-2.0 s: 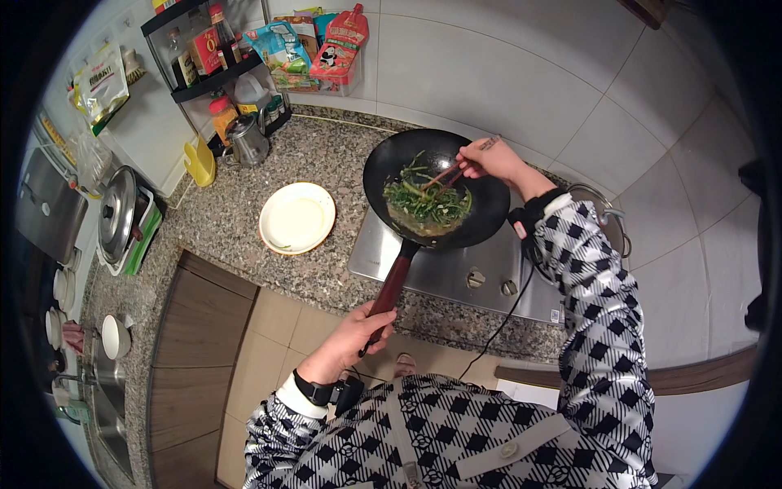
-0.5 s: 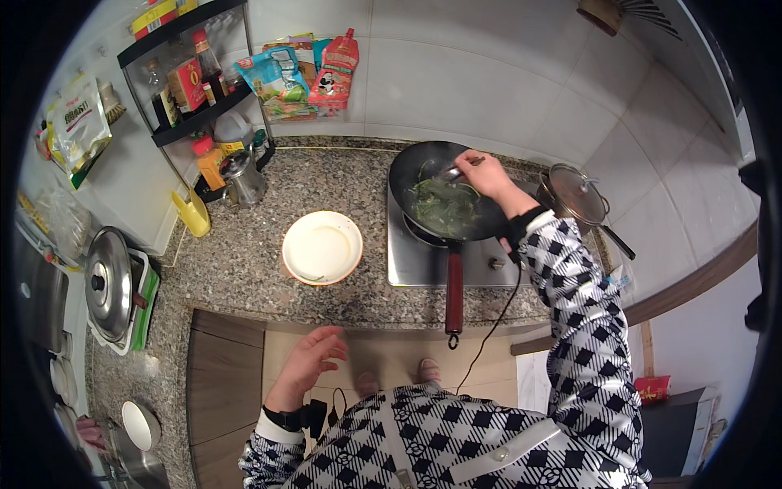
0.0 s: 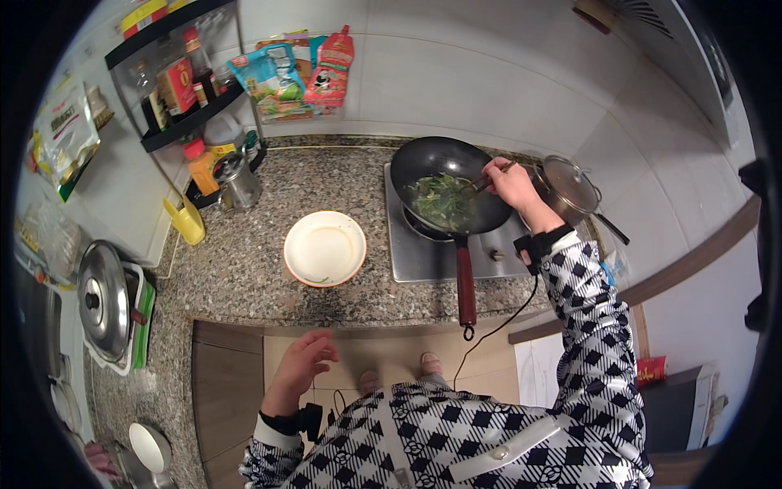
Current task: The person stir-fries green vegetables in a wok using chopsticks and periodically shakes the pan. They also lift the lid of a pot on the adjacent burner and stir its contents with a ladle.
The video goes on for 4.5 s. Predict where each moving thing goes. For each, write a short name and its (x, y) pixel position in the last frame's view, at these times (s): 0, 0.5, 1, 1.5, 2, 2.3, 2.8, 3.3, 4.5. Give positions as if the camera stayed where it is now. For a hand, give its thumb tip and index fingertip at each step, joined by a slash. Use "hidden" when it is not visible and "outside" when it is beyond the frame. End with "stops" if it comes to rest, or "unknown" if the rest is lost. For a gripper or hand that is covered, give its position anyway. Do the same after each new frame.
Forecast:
black wok with red-brown handle: (452, 188) (452, 188) (455, 189) (460, 179) (472, 166) (470, 175) (480, 206) (466, 179) (458, 188)
pair of wooden chopsticks: (491, 181) (425, 260) (274, 324) (279, 314) (292, 305) (293, 303) (268, 345) (297, 328) (373, 290)
left hand: (323, 339)/(331, 334) (430, 276)/(446, 273) (282, 341)/(286, 326) (287, 330)/(291, 313) (301, 327)/(307, 310) (301, 330)/(307, 314) (277, 360)/(283, 345) (306, 350)/(313, 332) (374, 306)/(387, 306)
right hand: (491, 166)/(487, 172) (437, 321)/(430, 300) (456, 283)/(456, 280) (479, 302)/(480, 289) (478, 280)/(479, 268) (471, 271)/(474, 264) (493, 322)/(494, 311) (480, 282)/(481, 273) (449, 283)/(452, 272)

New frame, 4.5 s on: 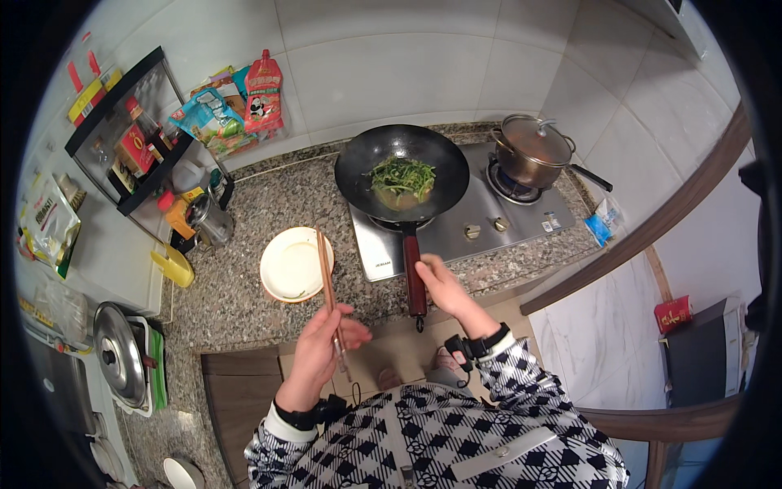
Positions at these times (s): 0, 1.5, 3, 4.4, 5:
pair of wooden chopsticks: (330, 297) (447, 154) (451, 166) (445, 166) (452, 213)
left hand: (334, 312)/(348, 310) (420, 284)/(417, 285) (405, 313)/(406, 299) (295, 372)/(301, 358) (286, 370)/(291, 358)
right hand: (414, 273)/(417, 262) (442, 136)/(445, 150) (443, 150)/(447, 156) (436, 159)/(438, 162) (464, 226)/(460, 225)

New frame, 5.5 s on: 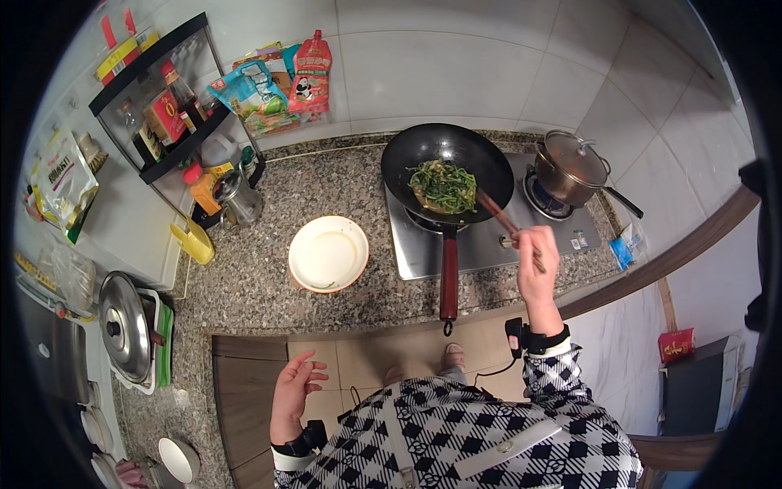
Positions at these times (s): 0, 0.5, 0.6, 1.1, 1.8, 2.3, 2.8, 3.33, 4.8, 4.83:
left hand: (309, 364)/(313, 352) (316, 361)/(321, 350) (319, 362)/(323, 351) (320, 363)/(324, 354) (323, 364)/(328, 355) (324, 363)/(328, 354) (328, 362)/(331, 351) stops
right hand: (521, 235)/(517, 239) (532, 239)/(523, 238) (529, 242)/(520, 240) (518, 254)/(516, 249) (515, 257)/(513, 254) (514, 253)/(513, 248) stops

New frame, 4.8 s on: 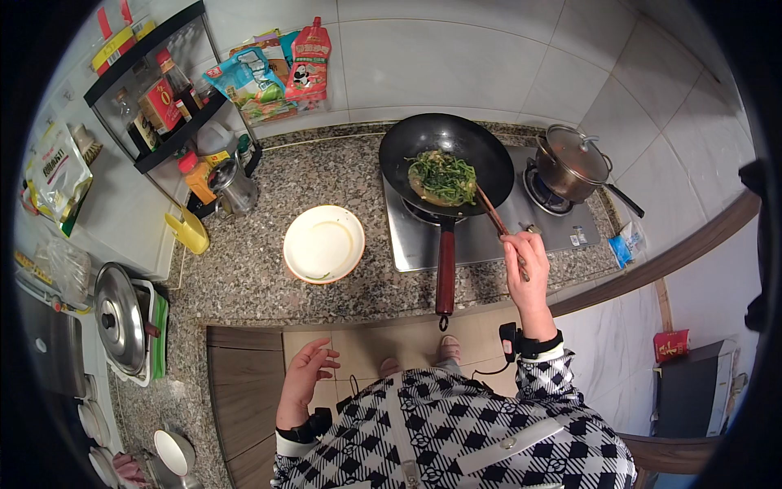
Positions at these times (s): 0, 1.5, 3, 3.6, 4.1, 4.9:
pair of wooden chopsticks: (501, 227) (469, 176) (513, 222) (500, 233) stops
right hand: (508, 245)/(507, 239) (466, 171)/(466, 172) (521, 229)/(517, 230) (506, 242)/(503, 239) (505, 246)/(502, 242) (495, 254)/(495, 246)

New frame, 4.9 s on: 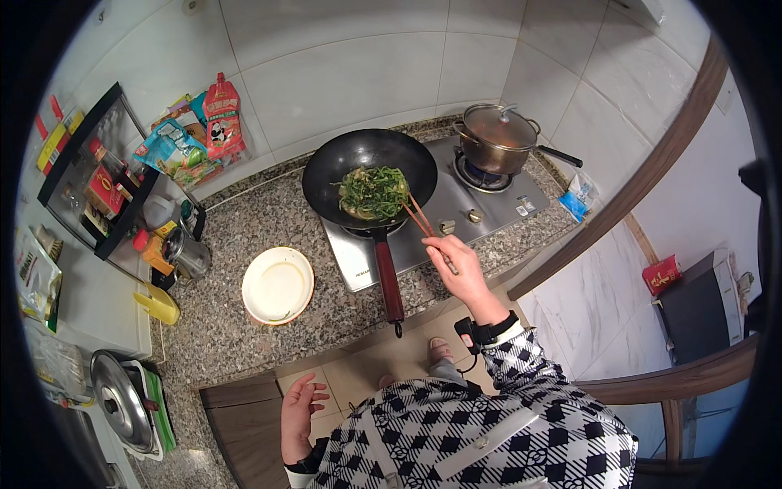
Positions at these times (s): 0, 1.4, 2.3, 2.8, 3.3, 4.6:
pair of wooden chopsticks: (429, 232) (420, 232) (420, 233) (440, 215) (419, 183) (371, 194)
right hand: (431, 250)/(429, 242) (424, 250)/(419, 240) (425, 251)/(420, 241) (444, 227)/(440, 219) (412, 176)/(416, 178) (365, 189)/(369, 188)

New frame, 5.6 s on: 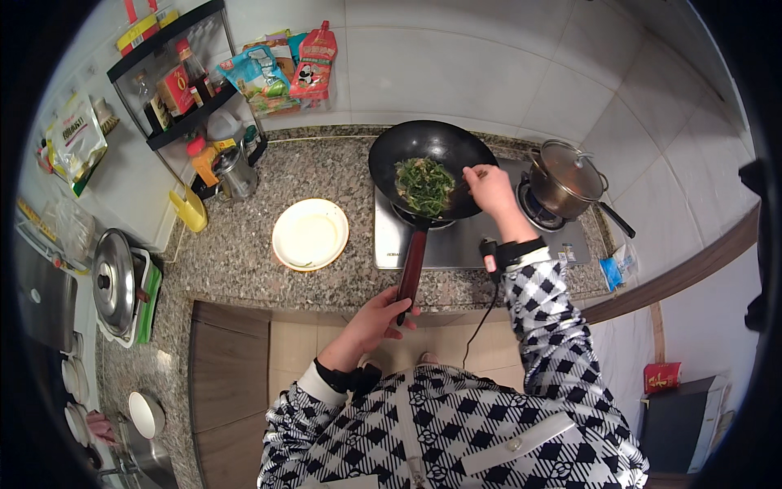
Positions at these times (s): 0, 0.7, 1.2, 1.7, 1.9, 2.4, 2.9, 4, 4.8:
pair of wooden chopsticks: (469, 178) (425, 149) (433, 152) (451, 157) (462, 160) (484, 170) (471, 207) (298, 241) (319, 251)
right hand: (467, 168)/(472, 174) (414, 139)/(418, 140) (430, 144)/(433, 150) (448, 149)/(448, 157) (459, 148)/(457, 155) (482, 165)/(484, 169) (480, 241)/(479, 240) (439, 329)/(434, 303) (526, 388)/(531, 367)

